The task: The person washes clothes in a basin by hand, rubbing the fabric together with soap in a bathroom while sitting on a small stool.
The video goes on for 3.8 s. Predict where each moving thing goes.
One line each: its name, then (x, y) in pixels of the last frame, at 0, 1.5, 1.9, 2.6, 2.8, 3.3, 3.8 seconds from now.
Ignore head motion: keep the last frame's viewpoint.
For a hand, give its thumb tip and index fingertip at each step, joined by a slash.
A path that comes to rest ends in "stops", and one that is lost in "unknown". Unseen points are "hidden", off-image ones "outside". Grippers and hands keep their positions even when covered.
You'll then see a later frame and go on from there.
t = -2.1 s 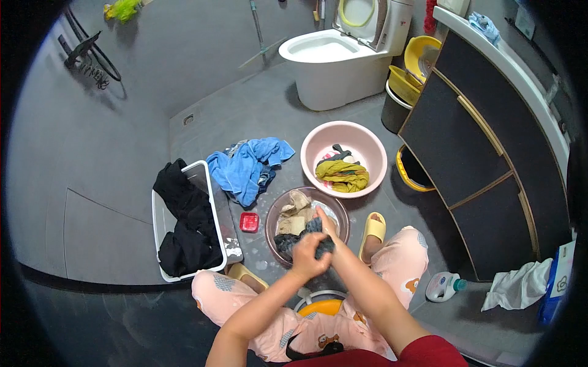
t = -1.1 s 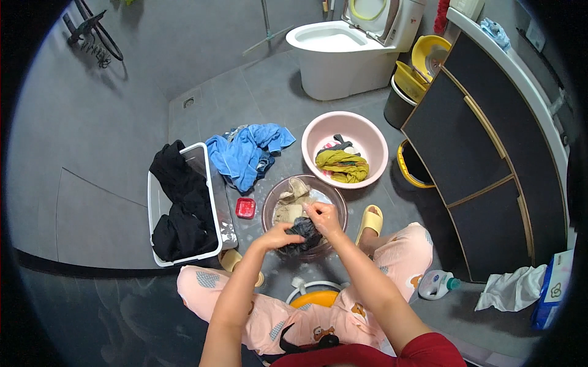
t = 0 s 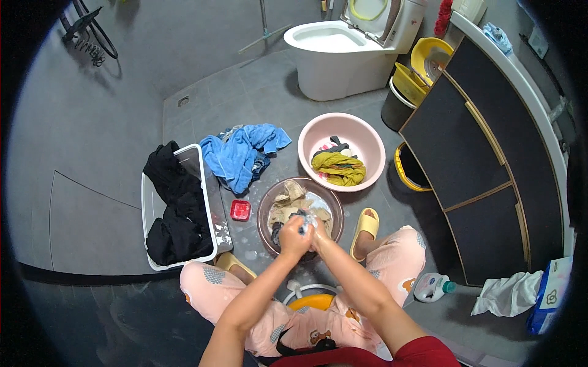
dark gray garment: (296, 229) (285, 242) (296, 243) (286, 230) (278, 228) (291, 254) (299, 242)
left hand: (306, 224)/(301, 223) (315, 232)/(311, 233) (290, 210)/(289, 217) (284, 209)/(287, 206) (254, 207)/(245, 196) (299, 217)/(293, 221) (294, 214)/(290, 218)
right hand: (300, 213)/(293, 219) (306, 218)/(298, 225) (297, 226)/(291, 229) (293, 238)/(299, 227) (293, 226)/(297, 225) (301, 216)/(290, 220) (302, 212)/(298, 218)

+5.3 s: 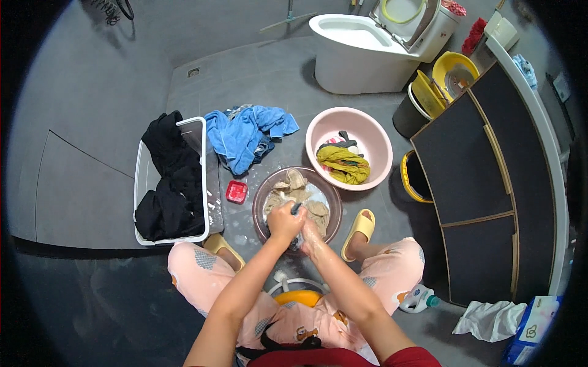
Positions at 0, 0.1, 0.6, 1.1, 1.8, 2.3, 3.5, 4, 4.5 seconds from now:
dark gray garment: (296, 229) (284, 223) (290, 214) (302, 223) (295, 215) (300, 215) (297, 220) (296, 216) (302, 225)
left hand: (303, 211)/(296, 213) (316, 220)/(309, 220) (274, 189)/(287, 192) (295, 212)/(292, 206) (309, 215)/(300, 216) (282, 202)/(273, 193) (288, 196)/(288, 193) (289, 219)/(288, 210) (325, 241)/(324, 228)
right hand: (298, 211)/(290, 214) (312, 212)/(301, 213) (293, 230)/(296, 210) (322, 206)/(310, 208) (309, 214)/(301, 214) (313, 213)/(304, 214) (290, 231)/(296, 221) (307, 208)/(298, 206) (316, 209)/(304, 209)

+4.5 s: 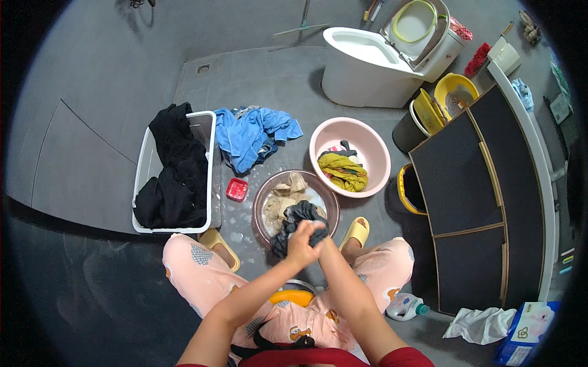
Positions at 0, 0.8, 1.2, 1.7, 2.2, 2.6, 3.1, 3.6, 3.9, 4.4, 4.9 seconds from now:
dark gray garment: (299, 225) (288, 229) (287, 218) (289, 223) (290, 222) (295, 220) (292, 216) (294, 220) (289, 214) (293, 226) (289, 225)
left hand: (321, 241)/(321, 228) (278, 195)/(279, 196) (269, 191)/(269, 191) (283, 216)/(300, 220) (316, 238)/(301, 234) (308, 224)/(299, 225) (272, 207)/(271, 201) (288, 229)/(284, 212) (279, 217)/(274, 203) (288, 212)/(284, 217) (280, 198)/(277, 203)
right hand: (311, 212)/(300, 211) (305, 211)/(296, 211) (298, 218)/(297, 218) (303, 216)/(301, 210) (299, 210)/(290, 213) (303, 213)/(295, 215) (315, 206)/(311, 202) (304, 211)/(295, 211) (307, 206)/(303, 203) (295, 216)/(288, 217) (297, 209)/(290, 210)

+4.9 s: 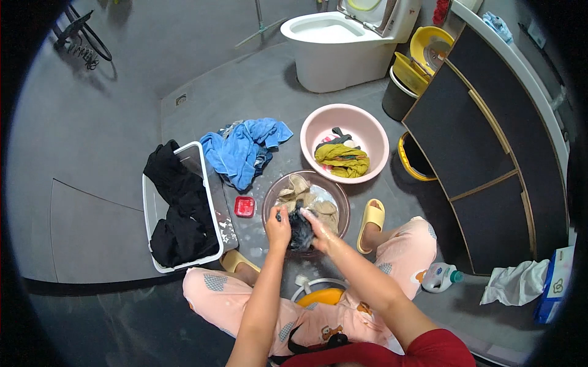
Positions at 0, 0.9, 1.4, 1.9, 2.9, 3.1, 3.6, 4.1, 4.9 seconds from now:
dark gray garment: (300, 229) (302, 212) (301, 227) (301, 224) (301, 215) (305, 222) (301, 218) (294, 220) (308, 214)
left hand: (283, 207)/(282, 211) (289, 216)/(289, 206) (302, 200)/(301, 208) (288, 190)/(300, 186) (324, 220)/(316, 228) (291, 200)/(287, 203) (340, 241)/(331, 239) (310, 223)/(306, 224) (334, 241)/(323, 243)
right hand: (303, 212)/(297, 215) (320, 191)/(312, 189) (303, 197)/(297, 203) (307, 196)/(299, 201) (312, 207)/(308, 215) (308, 207)/(302, 210) (314, 200)/(296, 214) (308, 221)/(303, 222) (309, 206)/(301, 220)

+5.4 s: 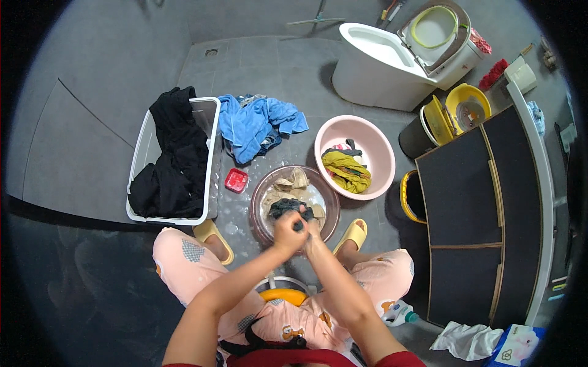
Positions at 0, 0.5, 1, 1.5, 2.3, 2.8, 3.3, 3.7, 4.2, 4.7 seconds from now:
dark gray garment: (291, 212) (307, 210) (303, 226) (294, 207) (292, 214) (297, 225) (307, 222) (304, 225) (292, 230) (302, 223)
left hand: (304, 223)/(298, 224) (301, 215)/(299, 220) (300, 205)/(299, 219) (314, 221)/(304, 217) (313, 229)/(316, 224) (295, 201)/(291, 205) (298, 217)/(292, 219) (313, 219)/(305, 220) (291, 199)/(287, 199) (296, 236)/(292, 219)
right hand: (302, 207)/(288, 208) (314, 205)/(309, 206) (313, 224)/(311, 224) (315, 205)/(302, 208) (314, 207)/(301, 212) (306, 212)/(303, 211) (320, 207)/(305, 207) (309, 211)/(298, 216) (299, 214)/(290, 217) (321, 207)/(310, 205)

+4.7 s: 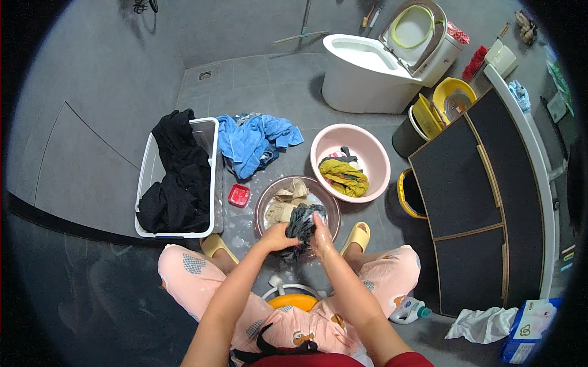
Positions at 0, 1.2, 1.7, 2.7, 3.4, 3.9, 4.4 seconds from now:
dark gray garment: (301, 229) (301, 230) (299, 225) (293, 235) (310, 230) (302, 237) (304, 215)
left hand: (296, 242)/(291, 227) (299, 217)/(301, 210) (321, 246)/(317, 245) (266, 204)/(274, 209) (295, 235)/(292, 223) (282, 228)/(282, 219) (297, 208)/(298, 200)
right hand: (318, 212)/(307, 212) (314, 218)/(310, 216) (309, 213)/(299, 217) (317, 227)/(322, 221) (322, 219)/(323, 208) (324, 234)/(324, 224) (308, 236)/(330, 209)

